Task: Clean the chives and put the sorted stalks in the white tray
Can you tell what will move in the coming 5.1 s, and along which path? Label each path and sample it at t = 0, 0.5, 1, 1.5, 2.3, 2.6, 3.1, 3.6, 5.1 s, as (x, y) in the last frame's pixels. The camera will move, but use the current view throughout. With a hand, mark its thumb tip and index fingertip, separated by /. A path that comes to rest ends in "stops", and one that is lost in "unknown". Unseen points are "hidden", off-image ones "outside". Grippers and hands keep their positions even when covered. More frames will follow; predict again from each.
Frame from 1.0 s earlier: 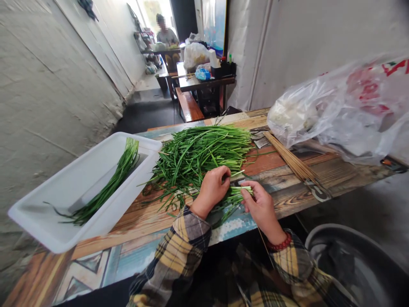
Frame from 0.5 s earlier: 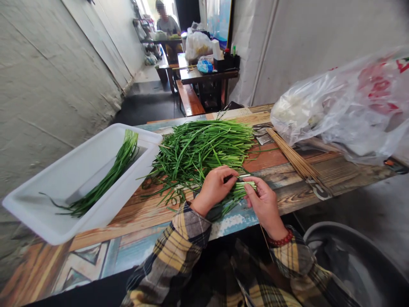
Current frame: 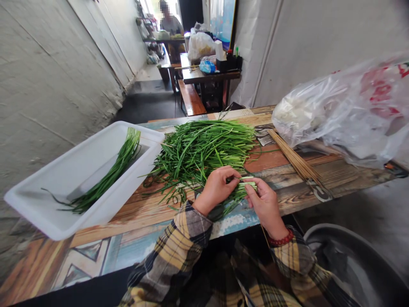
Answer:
left hand: (238, 180)/(241, 182) (237, 180)/(240, 182) (239, 181)/(242, 183) (238, 181)/(244, 183) (221, 164)/(224, 164) (227, 170)/(233, 165) (225, 172)/(223, 176) (231, 175)/(237, 175) (238, 177)/(241, 181)

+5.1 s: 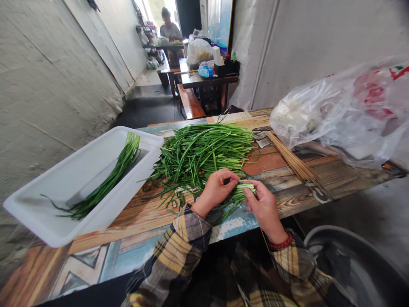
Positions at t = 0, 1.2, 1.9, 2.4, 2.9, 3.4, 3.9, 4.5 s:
left hand: (237, 180)/(240, 184) (239, 182)/(243, 185) (238, 182)/(243, 183) (238, 183)/(244, 186) (238, 182)/(242, 184) (237, 181)/(240, 184) (226, 174)/(230, 175) (226, 175)/(227, 178)
right hand: (245, 188)/(244, 185) (244, 188)/(244, 185) (245, 188)/(246, 180) (245, 188)/(246, 183) (245, 188)/(247, 177) (245, 189)/(243, 183) stops

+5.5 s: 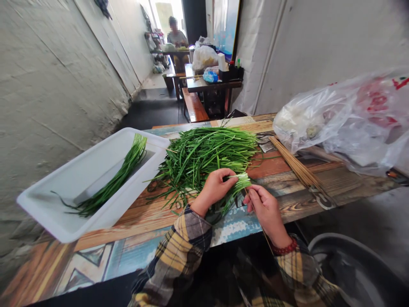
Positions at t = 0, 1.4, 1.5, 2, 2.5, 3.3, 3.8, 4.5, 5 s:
small bunch of chives on a bamboo skewer: (236, 188) (239, 193) (239, 193) (240, 192) (241, 194) stops
left hand: (238, 179)/(237, 183) (243, 188)/(237, 195) (244, 188)/(238, 196) (245, 187)/(244, 191) (243, 185)/(247, 187) (242, 184)/(244, 184) stops
right hand: (250, 191)/(245, 188) (247, 196)/(249, 208) (247, 195)/(249, 208) (251, 190)/(251, 177) (248, 193)/(248, 184) stops

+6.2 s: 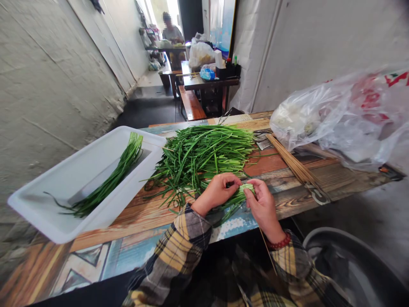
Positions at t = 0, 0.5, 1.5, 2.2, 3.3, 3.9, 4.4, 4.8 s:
left hand: (238, 186)/(243, 188) (225, 171)/(229, 171) (233, 180)/(236, 182) (239, 181)/(241, 184) stops

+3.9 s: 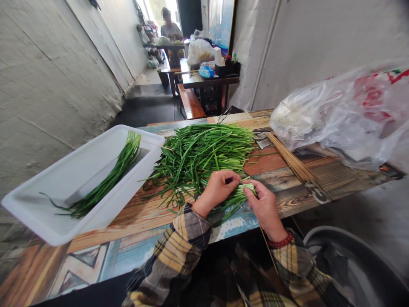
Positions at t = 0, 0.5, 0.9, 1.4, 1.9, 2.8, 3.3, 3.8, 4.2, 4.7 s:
left hand: (238, 181)/(242, 184) (239, 181)/(243, 185) (237, 181)/(240, 184) (237, 182)/(242, 183) (236, 184)/(243, 186) (229, 173)/(231, 174) (230, 174)/(232, 175) (237, 180)/(241, 181) (240, 181)/(242, 183) (239, 182)/(243, 184)
right hand: (245, 189)/(243, 183) (246, 189)/(247, 176) (245, 189)/(246, 179) (245, 189)/(246, 180) (245, 189)/(249, 175) (244, 189)/(246, 184) stops

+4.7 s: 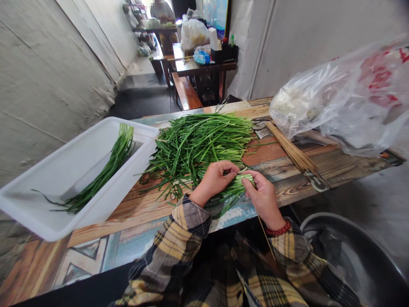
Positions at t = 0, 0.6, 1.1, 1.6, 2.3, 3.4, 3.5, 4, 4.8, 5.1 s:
left hand: (237, 173)/(240, 175) (236, 173)/(239, 175) (236, 174)/(239, 178) (235, 174)/(240, 176) (228, 170)/(229, 172) (230, 167)/(234, 166) (233, 168)/(236, 169) (237, 171)/(240, 174) stops
right hand: (243, 179)/(241, 175) (242, 180)/(242, 175) (243, 180)/(245, 166) (242, 180)/(247, 174) (241, 183)/(241, 176) stops

